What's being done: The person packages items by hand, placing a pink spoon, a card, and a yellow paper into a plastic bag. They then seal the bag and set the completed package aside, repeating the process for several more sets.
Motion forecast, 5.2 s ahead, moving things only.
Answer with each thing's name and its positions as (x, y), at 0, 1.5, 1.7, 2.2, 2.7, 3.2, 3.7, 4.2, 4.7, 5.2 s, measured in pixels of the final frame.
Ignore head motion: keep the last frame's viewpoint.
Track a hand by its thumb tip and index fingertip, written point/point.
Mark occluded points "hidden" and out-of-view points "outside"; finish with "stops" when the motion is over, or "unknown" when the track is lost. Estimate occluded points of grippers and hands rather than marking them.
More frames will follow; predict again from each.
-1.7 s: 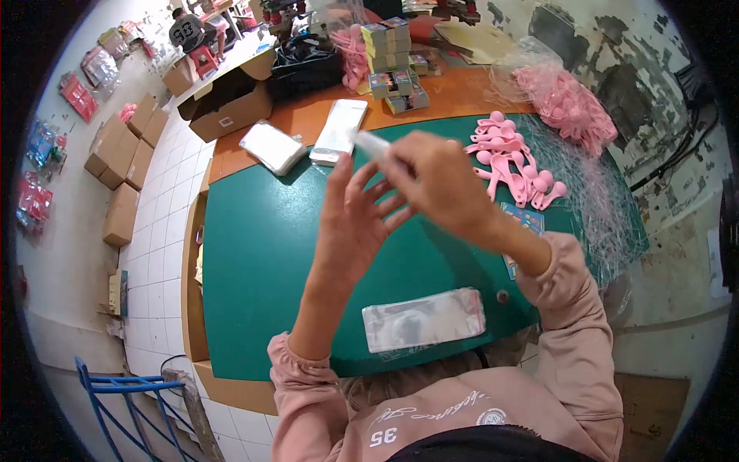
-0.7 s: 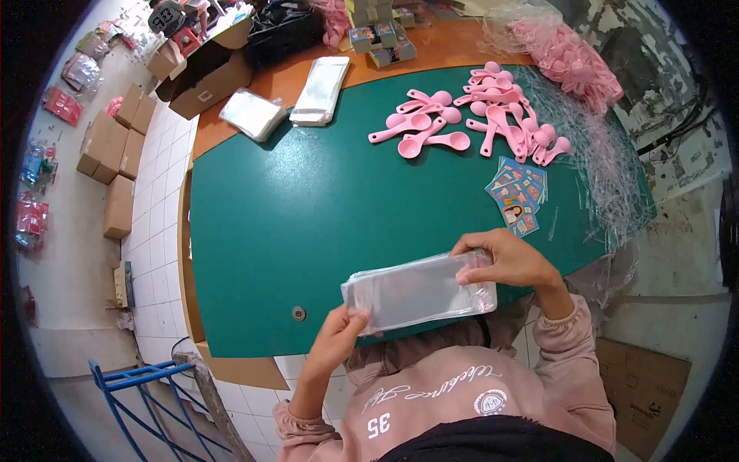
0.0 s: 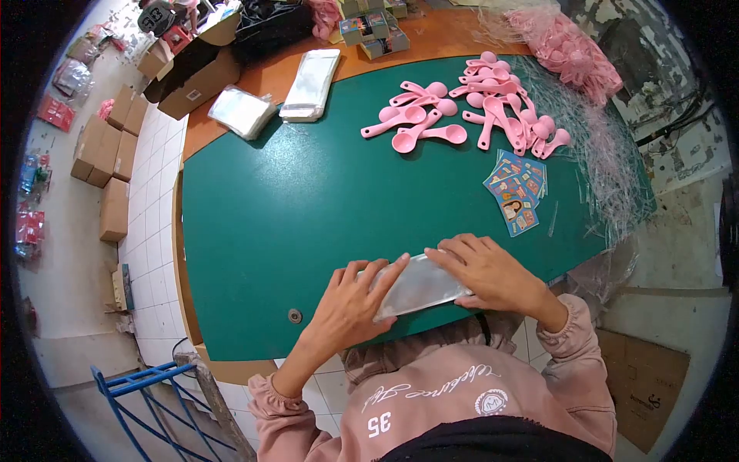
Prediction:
clear plastic bag: hidden (415, 275) (404, 260) (378, 244) (347, 247) (357, 221) (376, 224) (398, 214) (406, 203) (387, 194)
pink plastic spoon: (417, 129) (417, 129) (417, 129) (417, 129) (417, 129) (401, 158) (388, 169) (392, 199) (369, 220) (358, 212)
blue picture card with yellow back: (520, 214) (520, 214) (520, 214) (520, 214) (520, 214) (520, 214) (520, 214) (520, 214) (520, 214) (534, 206)
pink plastic spoon: (473, 87) (461, 100) (444, 127) (453, 120) stops
pink plastic spoon: (486, 127) (481, 140) (470, 173) (469, 166) stops
left hand: (392, 327)/(398, 259) (435, 267)/(441, 258) (420, 252)/(422, 246) (378, 234)/(378, 228) (344, 239)/(343, 228) (356, 199)/(356, 200) (380, 194)/(378, 191) (404, 190)/(406, 181) (397, 165)/(414, 185) (374, 169)/(395, 179)
right hand: (462, 304)/(433, 251) (465, 112)/(464, 98) (447, 134)/(445, 120) (467, 124)/(447, 108) (583, 91)/(576, 69) (425, 151)/(419, 146) (433, 168)/(433, 160) (432, 173)/(425, 165) (451, 211)/(428, 183) (541, 212)/(549, 201)

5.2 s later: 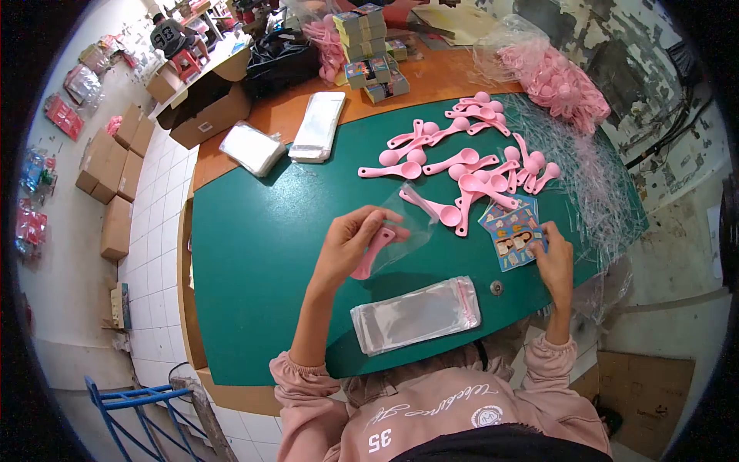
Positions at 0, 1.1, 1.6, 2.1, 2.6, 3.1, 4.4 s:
clear plastic bag: (390, 233) (408, 275) (400, 246) (365, 248) (362, 234) (366, 233) (381, 220)
pink plastic spoon: (373, 252) (396, 284) (400, 255) (386, 248) (373, 242) hidden (398, 235)
blue picture card with yellow back: (525, 239) (438, 249) (403, 236) (361, 230) (365, 210) (368, 216) (377, 214)
left hand: (380, 211)/(398, 220) (409, 259)/(404, 219) (369, 247)/(359, 213) (370, 261)/(344, 230) (369, 271)/(344, 241) (372, 263)/(359, 235) (379, 265)/(379, 257)
right hand: (532, 244)/(539, 233) (436, 254)/(436, 238) (436, 237)/(439, 232) (402, 280)/(384, 246) (396, 259)/(389, 239) (384, 287)/(386, 275) (414, 249)/(411, 242)

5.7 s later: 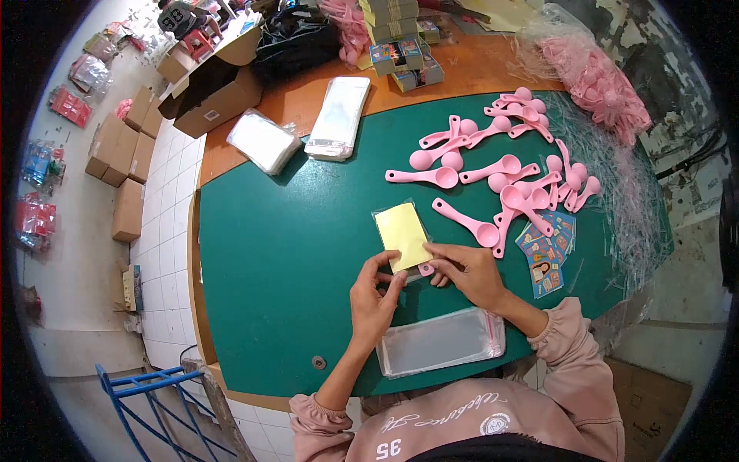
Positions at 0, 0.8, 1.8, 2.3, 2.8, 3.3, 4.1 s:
clear plastic bag: (404, 239) (204, 311) hidden hidden hidden hidden hidden
blue picture card with yellow back: (403, 236) (200, 308) hidden hidden hidden hidden hidden
pink plastic spoon: (466, 222) (465, 222) (508, 286) (468, 303) (415, 330) (416, 328) (422, 327)
blue picture card with yellow back: (545, 275) (545, 275) (545, 275) (545, 275) (545, 275) (567, 260) (494, 306)
left hand: (403, 274)/(395, 257) (424, 322)/(420, 301) (442, 301)/(439, 288) (449, 303)/(456, 285) (440, 288)/(455, 300) (447, 289)/(462, 292) (456, 295)/(462, 296)
right hand: (435, 263)/(425, 246) (463, 221)/(455, 200) (531, 286)/(544, 272) (496, 289)/(512, 276) (502, 317)/(505, 289) (573, 273)/(582, 255) (524, 296)/(516, 279)

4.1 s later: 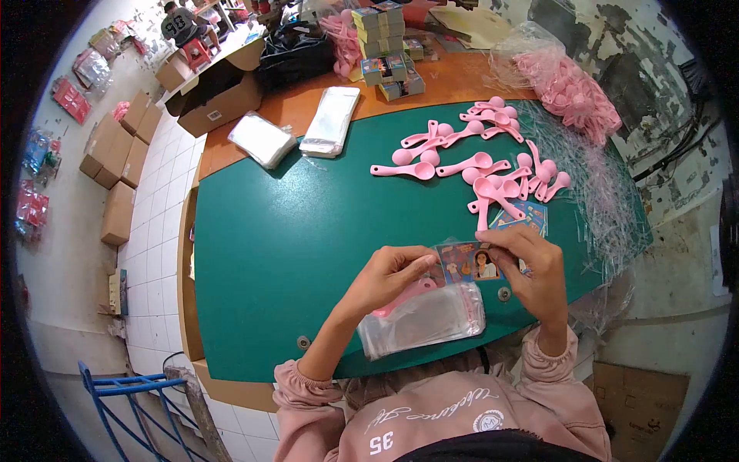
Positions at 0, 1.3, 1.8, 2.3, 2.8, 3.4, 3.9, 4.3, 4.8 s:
clear plastic bag: (410, 286) (415, 244) (409, 245) (408, 249) (406, 249) (414, 250) (404, 233) (401, 235) (396, 233)
pink plastic spoon: (404, 295) (432, 262) (427, 260) (424, 266) (420, 272) (433, 258) (424, 258) stops
blue picture card with yellow back: (469, 262) (411, 233) (404, 232) (406, 240) (405, 238) (408, 234) (403, 226) (400, 229) (395, 229)
left hand: (434, 258)/(440, 265) (403, 281)/(386, 248) (393, 294)/(381, 261) (402, 285)/(390, 250) (399, 278)/(410, 266) (390, 278)/(397, 269) (401, 274)/(397, 271) (395, 269)/(389, 269) (397, 274)/(391, 253)
right hand: (496, 253)/(485, 233) (435, 284)/(434, 259) (416, 306)/(416, 294) (413, 309)/(416, 300) (580, 185)/(584, 180) (438, 265)/(436, 254) (430, 265)/(431, 260) (428, 254)/(434, 251) (427, 258)/(421, 249)

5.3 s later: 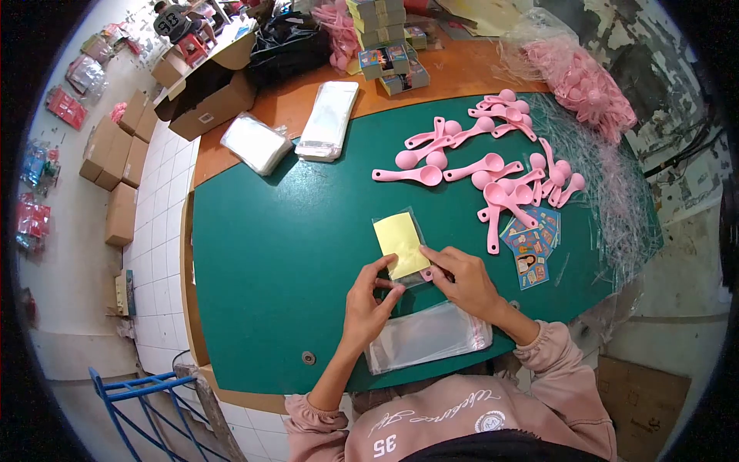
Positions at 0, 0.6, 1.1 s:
clear plastic bag: (401, 247) (253, 288) (253, 288)
pink plastic spoon: (426, 274) (269, 306) (269, 306)
blue picture card with yellow back: (400, 244) (250, 285) (250, 285)
left hand: (401, 289)/(391, 258) (360, 310)/(350, 288) (438, 313)/(442, 298)
right hand: (434, 271)/(424, 248) (519, 221)/(521, 207) (526, 217)/(527, 207)

